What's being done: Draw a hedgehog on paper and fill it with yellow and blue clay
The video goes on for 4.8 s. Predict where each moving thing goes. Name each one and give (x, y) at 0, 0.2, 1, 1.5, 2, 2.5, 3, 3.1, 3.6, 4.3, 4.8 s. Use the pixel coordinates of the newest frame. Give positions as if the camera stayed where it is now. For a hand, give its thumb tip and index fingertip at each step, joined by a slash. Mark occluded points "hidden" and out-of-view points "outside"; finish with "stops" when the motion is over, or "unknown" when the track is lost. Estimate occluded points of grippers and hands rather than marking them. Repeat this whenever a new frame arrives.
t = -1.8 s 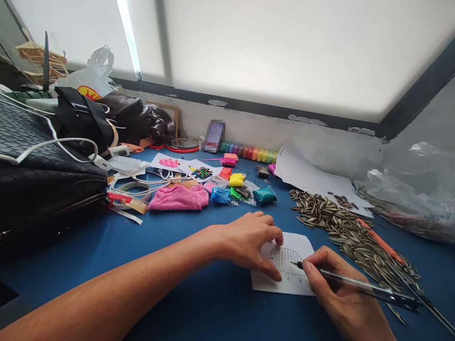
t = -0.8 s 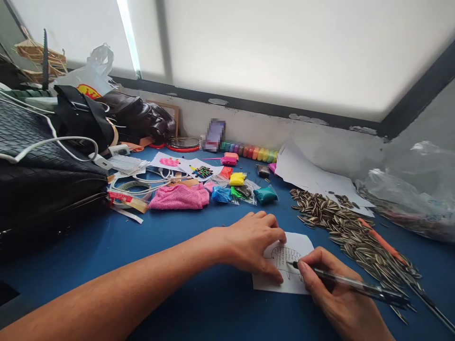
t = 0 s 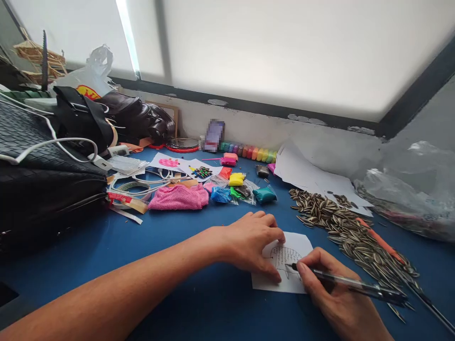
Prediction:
right hand: (297, 261)/(303, 280) (298, 262)/(304, 281) (301, 260)/(308, 280) (301, 258)/(307, 277) (300, 258)/(307, 278) (305, 258)/(312, 279) (304, 258)/(311, 276) (304, 258)/(310, 276) (304, 258)/(313, 278) (301, 261)/(307, 281) (301, 260)/(309, 281)

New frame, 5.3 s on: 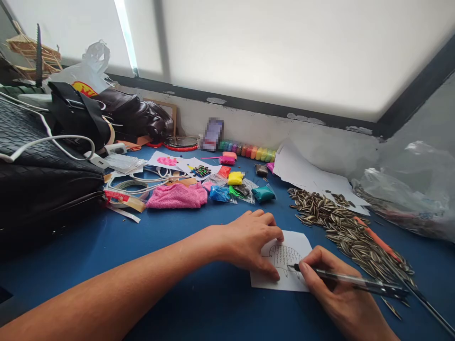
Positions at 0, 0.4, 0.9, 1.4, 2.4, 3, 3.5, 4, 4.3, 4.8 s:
black and clear pen: (347, 279) (355, 278) (350, 276) (350, 276) (362, 269) (354, 270) (352, 270) (352, 271) (352, 271) (358, 270)
right hand: (299, 260)/(307, 279) (305, 257)/(313, 280) (303, 257)/(311, 276) (303, 258)/(311, 277) (311, 251)/(317, 270) (306, 252)/(313, 272) (305, 252)/(312, 272) (305, 255)/(314, 274) (305, 254)/(313, 274) (311, 252)/(317, 272)

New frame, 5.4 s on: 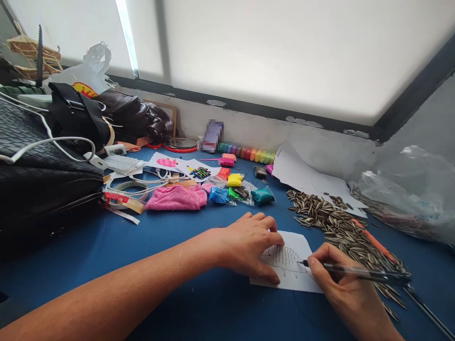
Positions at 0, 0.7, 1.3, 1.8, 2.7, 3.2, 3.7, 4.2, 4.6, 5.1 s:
black and clear pen: (354, 271) (359, 272) (355, 271) (355, 271) (367, 272) (363, 274) (361, 275) (361, 275) (377, 282) (368, 292)
right hand: (308, 255)/(315, 275) (312, 253)/(318, 273) (310, 254)/(316, 273) (310, 255)/(318, 275) (319, 256)/(327, 277) (316, 256)/(324, 278) (314, 257)/(320, 278) (314, 257)/(321, 279) (321, 259)/(327, 281) (310, 264)/(315, 285)

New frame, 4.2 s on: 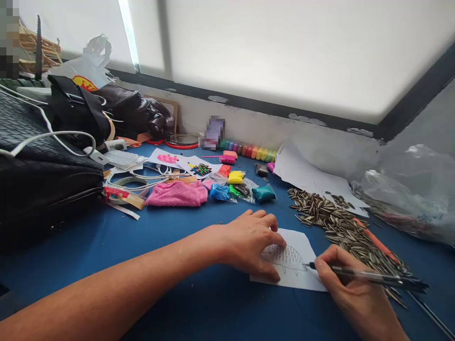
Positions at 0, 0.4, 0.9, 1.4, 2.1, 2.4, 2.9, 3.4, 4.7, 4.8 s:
black and clear pen: (365, 275) (381, 283) (372, 293) (342, 278) (337, 278) (338, 279) (338, 279) (346, 280) (347, 278) (349, 277)
left hand: (279, 284)/(285, 250) (278, 284)/(284, 250) (271, 262)/(276, 237) (271, 261)/(270, 236) stops
right hand: (316, 256)/(323, 278) (323, 258)/(329, 280) (312, 263)/(317, 284) (294, 256)/(299, 275) (291, 258)/(297, 280) (291, 257)/(296, 278) (293, 260)/(299, 281) (298, 259)/(303, 277) (298, 259)/(305, 281) (302, 258)/(309, 280)

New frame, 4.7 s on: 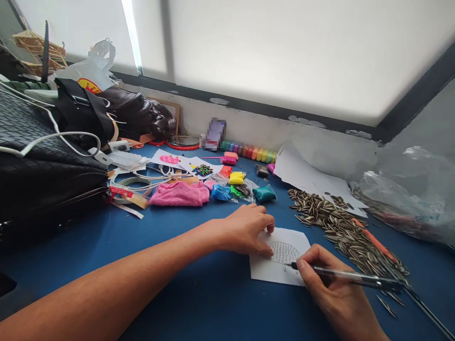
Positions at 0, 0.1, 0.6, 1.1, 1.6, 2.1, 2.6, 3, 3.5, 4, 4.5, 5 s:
black and clear pen: (344, 275) (346, 274) (343, 276) (343, 277) (343, 277) (352, 276) (345, 275) (347, 275) (355, 277) stops
right hand: (297, 257)/(304, 278) (301, 256)/(308, 277) (299, 258)/(306, 278) (298, 257)/(305, 277) (298, 260)/(306, 280) (305, 255)/(313, 277) (301, 256)/(307, 276) (300, 257)/(308, 277) (308, 257)/(316, 279) (306, 256)/(312, 276) (305, 255)/(313, 276) (307, 257)/(315, 279)

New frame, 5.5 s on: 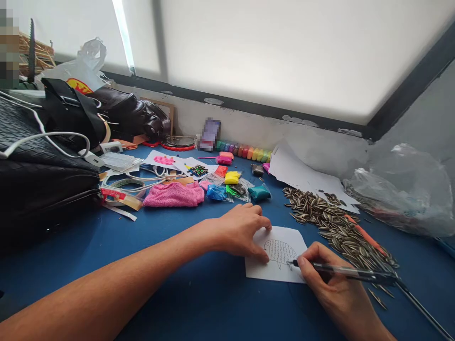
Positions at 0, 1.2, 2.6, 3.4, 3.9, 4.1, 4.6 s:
right hand: (298, 255)/(306, 274) (306, 251)/(312, 271) (304, 252)/(311, 273) (302, 252)/(310, 273) (302, 253)/(310, 273) (304, 254)/(312, 275) (308, 249)/(313, 270)

